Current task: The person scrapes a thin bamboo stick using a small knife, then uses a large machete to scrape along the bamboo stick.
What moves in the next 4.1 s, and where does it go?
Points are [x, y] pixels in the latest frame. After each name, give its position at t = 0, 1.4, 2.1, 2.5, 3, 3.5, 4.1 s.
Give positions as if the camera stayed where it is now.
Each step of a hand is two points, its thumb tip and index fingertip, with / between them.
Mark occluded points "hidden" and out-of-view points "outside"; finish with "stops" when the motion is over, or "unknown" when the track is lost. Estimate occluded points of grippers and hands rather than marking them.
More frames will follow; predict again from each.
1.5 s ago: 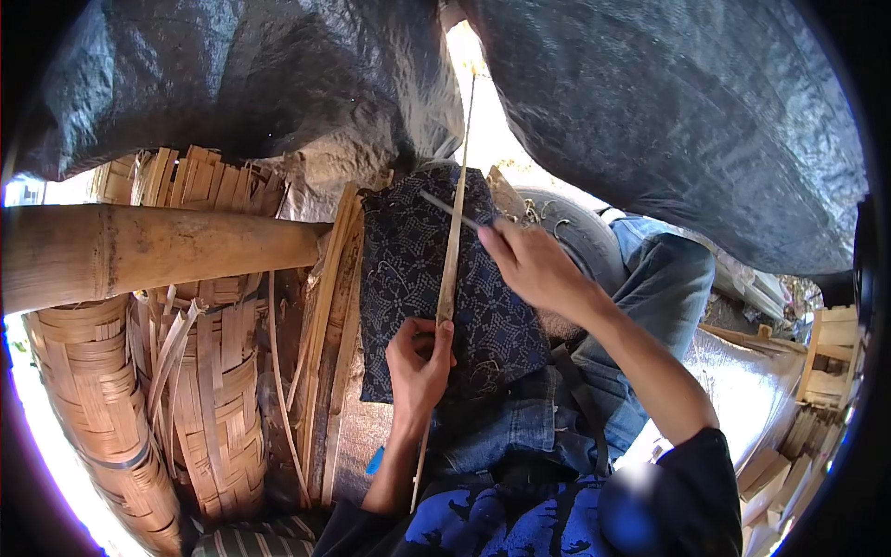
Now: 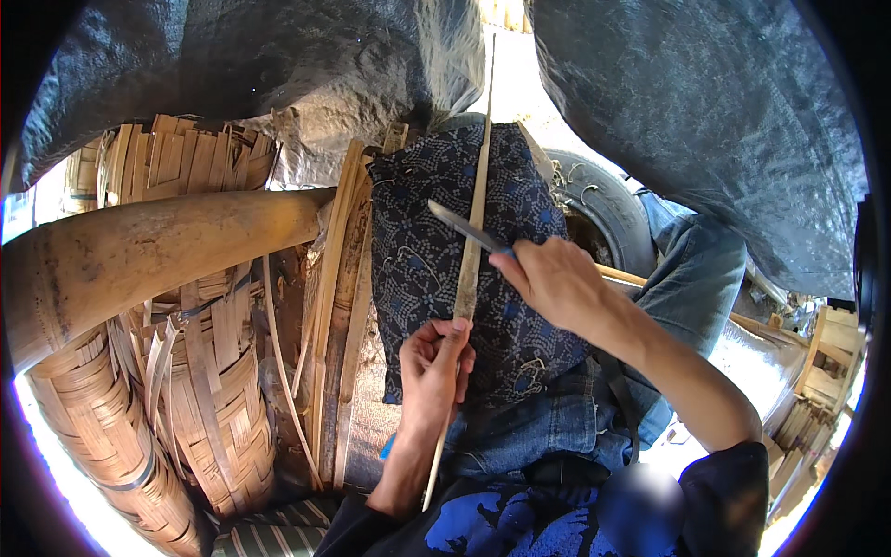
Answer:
thin bamboo stick: [468, 278] [480, 280] [485, 269] [481, 264] [485, 256] [486, 272] [489, 276]
small knife with blue handle: [490, 244] [510, 310] [511, 309] [504, 305] [478, 288] [513, 237] [504, 270]
left hand: [460, 319]/[467, 333] [458, 325]/[488, 337] [469, 330]/[495, 339] [464, 326]/[492, 340] [466, 327]/[494, 336] [469, 330]/[495, 340] [480, 321]/[499, 326]
right hand: [494, 259]/[531, 277] [524, 330]/[557, 339] [514, 328]/[556, 338] [506, 325]/[548, 332] [483, 312]/[527, 316] [523, 257]/[548, 275] [505, 290]/[542, 303]

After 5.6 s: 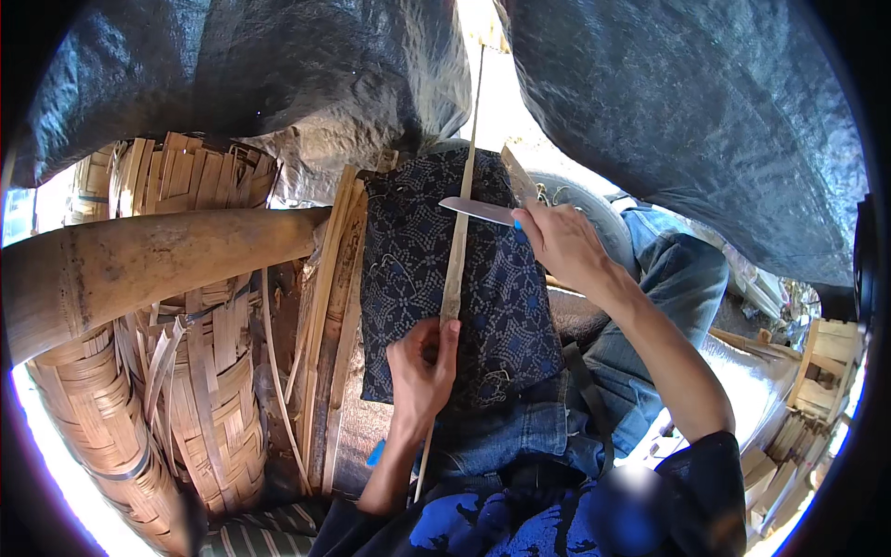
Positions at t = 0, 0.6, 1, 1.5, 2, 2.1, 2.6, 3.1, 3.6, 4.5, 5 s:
thin bamboo stick: [454, 278] [458, 267] [465, 273] [470, 267] [460, 264] [463, 264] [460, 272] [457, 275] [462, 291] [456, 279] [455, 278]
small knife with blue handle: [501, 216] [505, 157] [516, 176] [517, 166] [546, 180] [540, 186] [488, 234] [540, 165] [485, 290] [492, 247] [499, 164]
right hand: [517, 215]/[531, 227] [518, 159]/[530, 172] [526, 179]/[544, 203] [525, 168]/[536, 195] [553, 190]/[556, 215] [552, 198]/[554, 208] [499, 242]/[525, 255] [542, 165]/[548, 175] [493, 310]/[522, 310] [506, 257]/[523, 272] [502, 177]/[520, 203]

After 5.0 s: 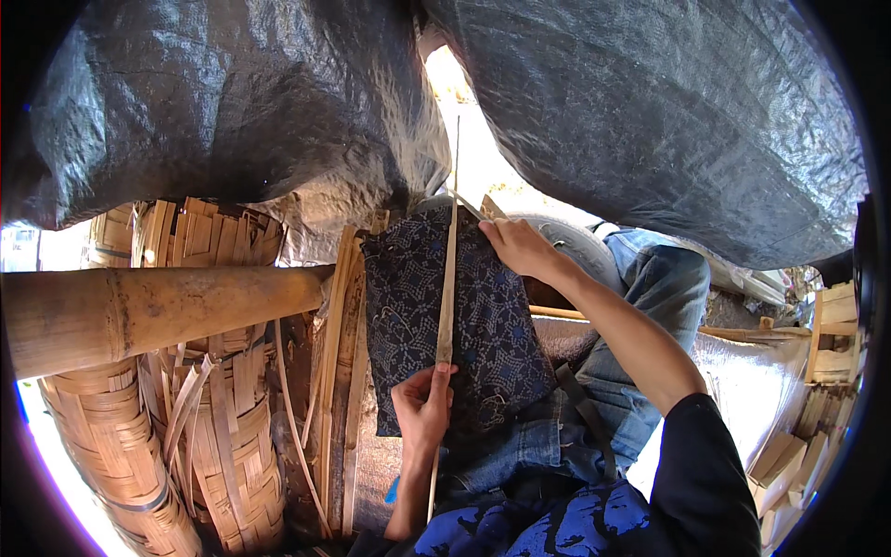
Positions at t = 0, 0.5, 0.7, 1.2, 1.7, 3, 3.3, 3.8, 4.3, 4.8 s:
thin bamboo stick: [445, 320] [428, 329] [431, 332] [440, 332] [445, 332] [393, 342] [401, 349] [401, 294] [339, 234] [401, 204]
small knife with blue handle: [477, 214] [449, 269] [441, 253] [453, 253] [654, 292] hidden [653, 476] stops
large machete: hidden hidden hidden hidden hidden [659, 416] [669, 418] [557, 274] [592, 242] [523, 218]
left hand: [440, 364]/[453, 372] [415, 377]/[439, 383] [421, 383]/[444, 387] [438, 383]/[454, 388] [443, 376]/[454, 380] [383, 396]/[376, 413] [360, 382]/[350, 401] [370, 299]/[353, 299] [276, 232]/[248, 232] [353, 181]/[326, 184]
right hand: [480, 226]/[500, 247] [465, 286]/[495, 297] [451, 269]/[485, 282] [463, 257]/[490, 272] [643, 323]/[649, 313] [619, 480]/[633, 469] [642, 490]/[658, 475] [571, 388]/[605, 338] [596, 362]/[634, 311] [536, 336]/[566, 283]

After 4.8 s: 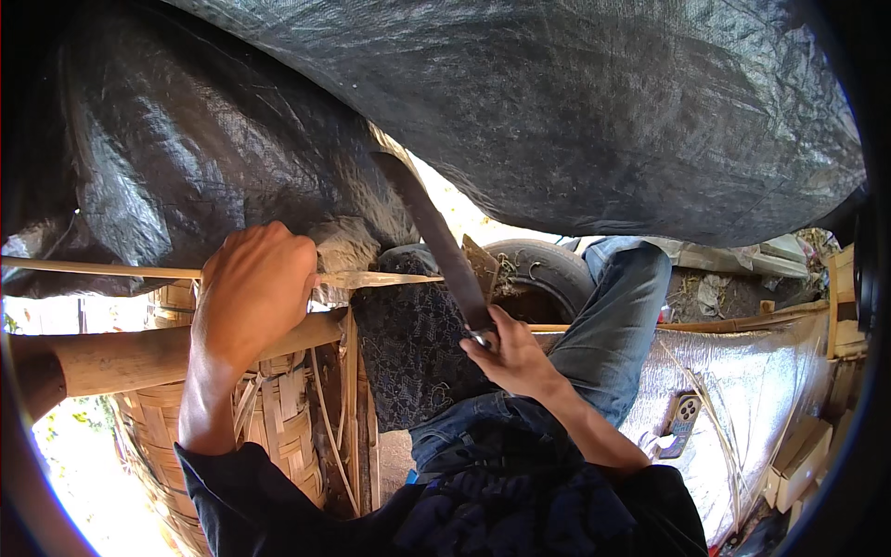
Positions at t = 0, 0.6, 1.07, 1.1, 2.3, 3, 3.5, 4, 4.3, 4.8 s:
thin bamboo stick: [331, 280] [339, 269] [335, 258] [335, 257] [297, 227] [323, 223] [315, 231] [332, 226] [336, 227] [347, 231]
large machete: [448, 259] [373, 212] [388, 205] [388, 204] [577, 367] [539, 287] [412, 240] [417, 254] [433, 247] [423, 263]
left hand: [308, 273]/[296, 278] [308, 252]/[299, 255] [146, 254]/[183, 203] [142, 245]/[186, 193] [201, 173]/[250, 229] [256, 178]/[294, 231] [279, 181]/[295, 234] [308, 183]/[312, 238] [332, 179]/[325, 234] [322, 191]/[326, 242]
right hand: [468, 342]/[488, 302] [371, 284]/[386, 258] [385, 277]/[400, 252] [385, 277]/[400, 253] [615, 423]/[628, 400] [548, 381]/[566, 352] [451, 352]/[464, 298] [462, 357]/[464, 320] [478, 364]/[480, 320] [459, 364]/[466, 332]

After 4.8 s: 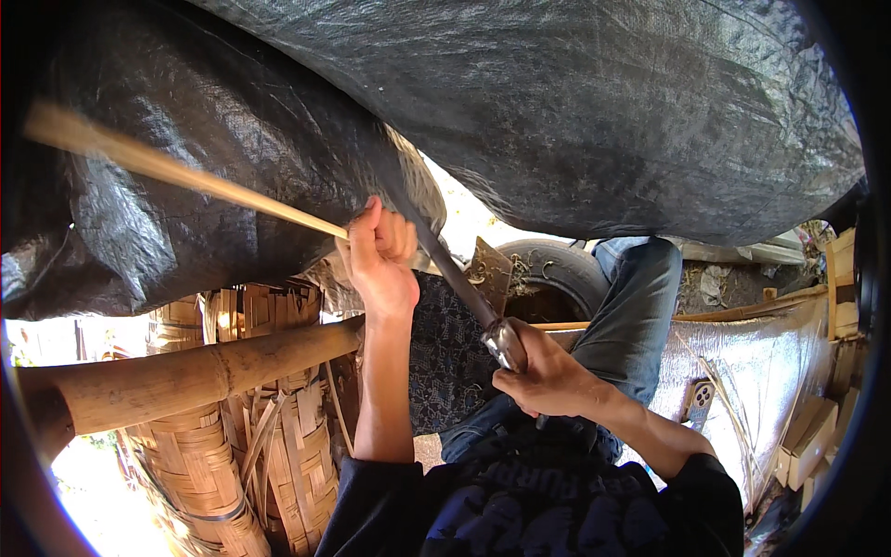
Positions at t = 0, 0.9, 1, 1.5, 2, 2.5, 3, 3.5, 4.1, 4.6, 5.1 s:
thin bamboo stick: [383, 246] [375, 250] [378, 247] [400, 243] [367, 252] [386, 248] [410, 243] [411, 239] [357, 273] [412, 390] [447, 403]
large machete: [454, 274] [475, 259] [482, 226] [471, 282] [477, 261] [497, 218] [492, 275] [482, 278] [510, 300] [574, 330] [594, 345]
left hand: [355, 204]/[358, 259] [365, 204]/[361, 257] [372, 204]/[365, 256] [380, 203]/[372, 256] [358, 208]/[352, 259] [379, 204]/[370, 256] [404, 194]/[392, 251] [403, 194]/[388, 249] [333, 228]/[343, 282] [377, 399]/[386, 388] [414, 424]/[430, 418]
right hand: [498, 373]/[500, 341] [515, 363]/[513, 340] [520, 354]/[518, 333] [509, 370]/[505, 349] [516, 362]/[520, 348] [528, 355]/[520, 321] [519, 369]/[518, 339] [517, 373]/[513, 352] [536, 391]/[539, 371] [597, 417]/[618, 382] [614, 426]/[631, 398]

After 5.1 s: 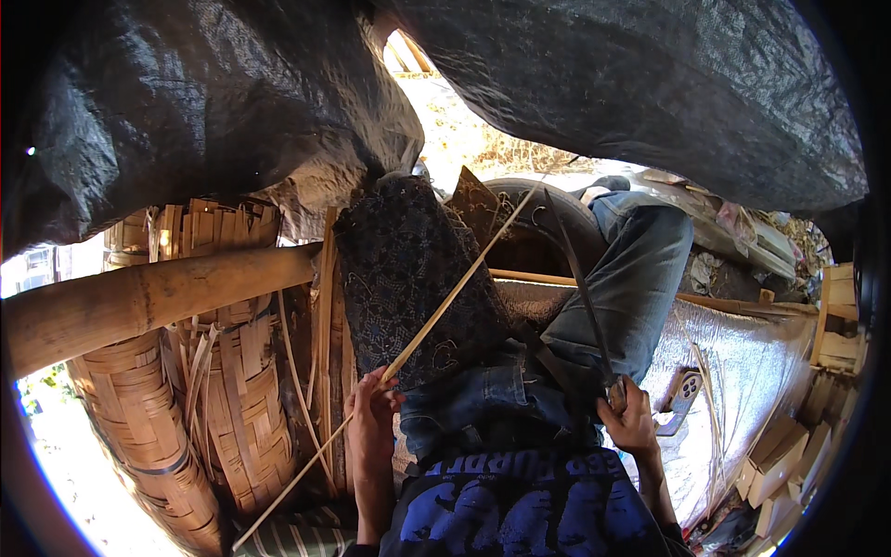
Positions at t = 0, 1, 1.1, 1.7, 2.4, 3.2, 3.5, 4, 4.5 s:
thin bamboo stick: [406, 354] [434, 322] [433, 324] [427, 314] [422, 312] [414, 295] [422, 297] [427, 296] [430, 295]
large machete: [588, 306] [629, 338] [628, 337] [598, 341] [598, 341] [633, 345] [613, 344] [607, 336] [463, 329]
left hand: [365, 376]/[386, 369] [377, 368]/[397, 373] [377, 369]/[397, 374] [377, 371]/[396, 374] [385, 366]/[397, 366] [404, 339]/[419, 369] [413, 338]/[427, 370] [420, 338]/[431, 367] [420, 342]/[433, 367]
right hand: [601, 406]/[623, 375] [628, 424]/[637, 413] [628, 424]/[637, 414] [461, 295]/[462, 290] [419, 231]/[423, 237] [624, 416]/[637, 401] [628, 413]/[645, 405] [633, 400]/[642, 401] [520, 363]/[552, 355]

